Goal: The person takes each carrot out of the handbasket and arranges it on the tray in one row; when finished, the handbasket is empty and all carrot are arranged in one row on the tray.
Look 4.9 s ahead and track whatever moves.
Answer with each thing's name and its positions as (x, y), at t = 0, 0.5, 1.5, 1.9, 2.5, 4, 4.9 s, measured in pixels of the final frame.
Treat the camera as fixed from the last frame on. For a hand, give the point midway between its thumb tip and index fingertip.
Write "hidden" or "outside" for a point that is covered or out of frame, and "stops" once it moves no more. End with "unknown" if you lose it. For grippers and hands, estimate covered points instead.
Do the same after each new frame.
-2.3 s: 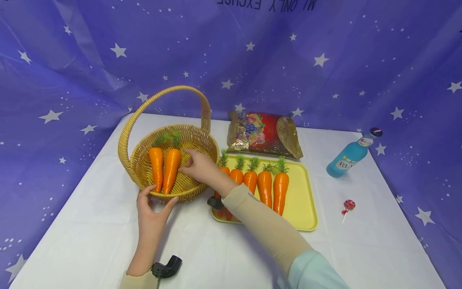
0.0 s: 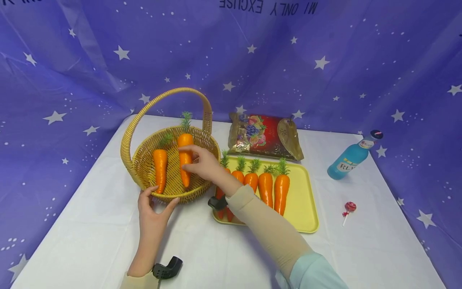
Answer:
orange carrot with green top: (186, 156) (220, 166) (301, 192) (293, 194) stops
right hand: (178, 158) (214, 169) (297, 193) (289, 197) (286, 202) (183, 165) (152, 172)

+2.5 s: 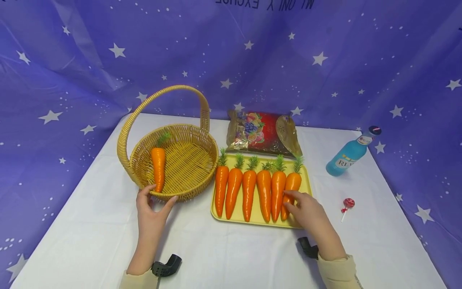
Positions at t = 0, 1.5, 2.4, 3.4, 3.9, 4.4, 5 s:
orange carrot with green top: (159, 166) (159, 166) (158, 167) (161, 167) (167, 161) (183, 153) (251, 164)
right hand: (284, 199) (180, 164) (150, 170) (155, 173) (160, 167) (176, 161) (246, 173)

